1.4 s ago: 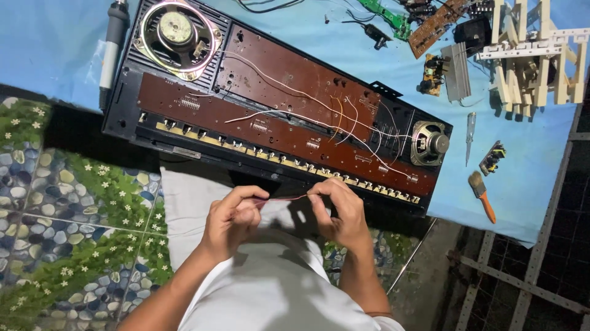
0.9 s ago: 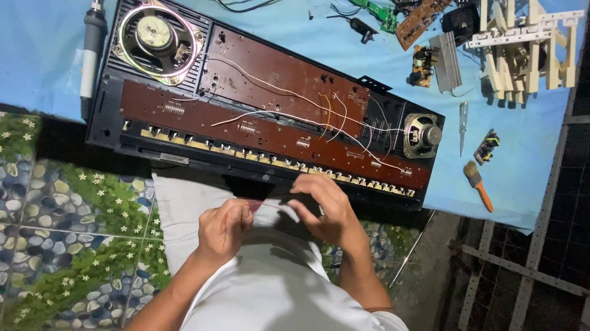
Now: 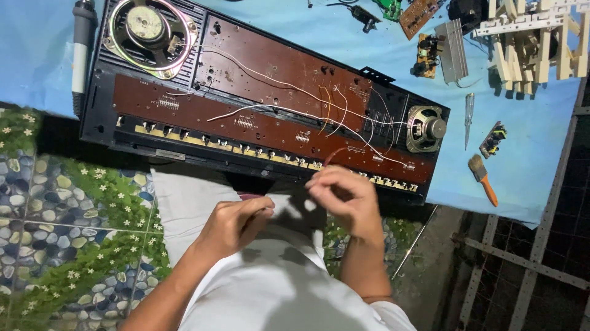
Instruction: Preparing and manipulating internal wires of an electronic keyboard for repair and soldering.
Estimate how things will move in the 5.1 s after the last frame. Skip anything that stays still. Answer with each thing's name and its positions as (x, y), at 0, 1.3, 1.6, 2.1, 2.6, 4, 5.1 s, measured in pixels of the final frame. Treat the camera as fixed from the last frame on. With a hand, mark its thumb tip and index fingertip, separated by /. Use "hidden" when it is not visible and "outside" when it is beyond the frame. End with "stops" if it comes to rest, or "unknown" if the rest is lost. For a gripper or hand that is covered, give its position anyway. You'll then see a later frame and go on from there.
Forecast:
short red wire: (336, 153) (340, 111) (341, 112) (340, 112) (343, 116) (343, 128) (348, 134)
left hand: (263, 209)/(275, 203) (255, 194)/(256, 199) (243, 191)/(237, 200) (240, 189)/(228, 203) (241, 190)/(228, 204) (247, 198)/(247, 200) (295, 152)/(298, 138)
right hand: (312, 188)/(310, 188) (324, 133)/(327, 128) (324, 133)/(328, 128) (318, 134)/(321, 128) (320, 130)/(321, 126) stops

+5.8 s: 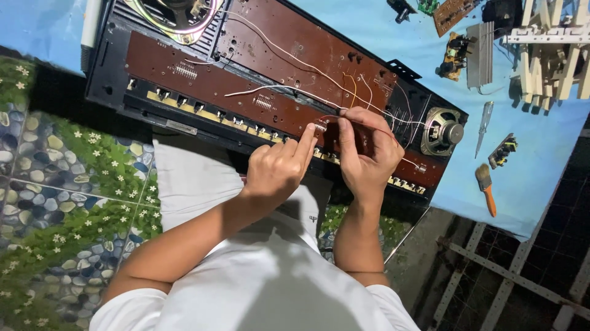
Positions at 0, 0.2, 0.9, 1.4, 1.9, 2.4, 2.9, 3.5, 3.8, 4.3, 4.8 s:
short red wire: (369, 126) (368, 127) (361, 136) (357, 140) (351, 131) (341, 110) (344, 106) (338, 91) (333, 90) (334, 91) (340, 88)
right hand: (340, 117)/(345, 116) (344, 117)/(348, 119) (336, 121)/(338, 119) (330, 125)/(332, 124) (322, 123)/(328, 116) (334, 111)/(348, 84) (360, 91)/(361, 73) (345, 75)/(342, 68) (348, 70)/(334, 69) (342, 71)/(334, 67) (351, 72)/(343, 66)

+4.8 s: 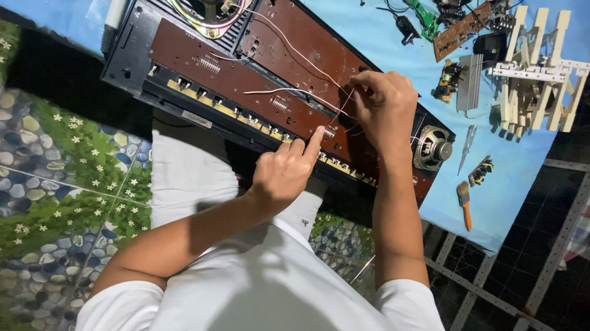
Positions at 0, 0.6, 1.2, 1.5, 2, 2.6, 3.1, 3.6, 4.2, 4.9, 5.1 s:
short red wire: (348, 100) (345, 102) (342, 103) (342, 103) (343, 106) (344, 110) (345, 110) (345, 110) (348, 113) stops
left hand: (311, 148)/(321, 129) (309, 148)/(319, 128) (305, 149)/(318, 128) (304, 149)/(318, 129) (306, 150)/(318, 128) (305, 151)/(318, 129) (304, 150)/(318, 129) (304, 150)/(318, 129) (304, 145)/(314, 120) (326, 95)/(331, 90) (321, 98)/(328, 84)
right hand: (358, 87)/(353, 81) (353, 90)/(351, 91) (352, 88)/(349, 88) (351, 90)/(349, 89) (352, 90)/(351, 93) (348, 89)/(349, 86) (347, 91)/(349, 85) (348, 93)/(351, 84) (352, 88)/(353, 85) (336, 91)/(349, 88) (335, 94)/(350, 90)

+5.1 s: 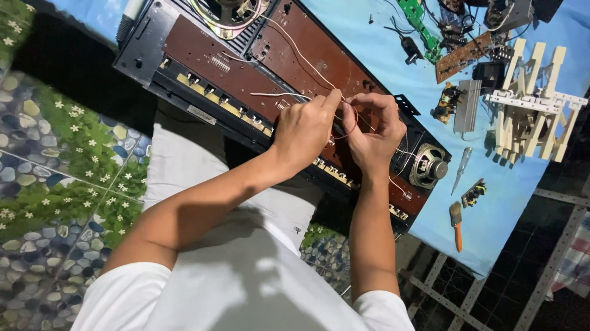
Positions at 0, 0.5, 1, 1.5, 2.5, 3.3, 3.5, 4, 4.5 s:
left hand: (329, 105)/(337, 93) (326, 105)/(342, 92) (323, 103)/(332, 92) (329, 135)/(337, 123) (327, 153)/(329, 137) stops
right hand: (344, 102)/(358, 100) (345, 102)/(347, 99) (347, 103)/(349, 103) (360, 96)/(360, 97) (361, 99)/(361, 95) (357, 100)/(360, 94) (358, 101)/(360, 95) (356, 99)/(359, 92) (355, 95)/(359, 92)

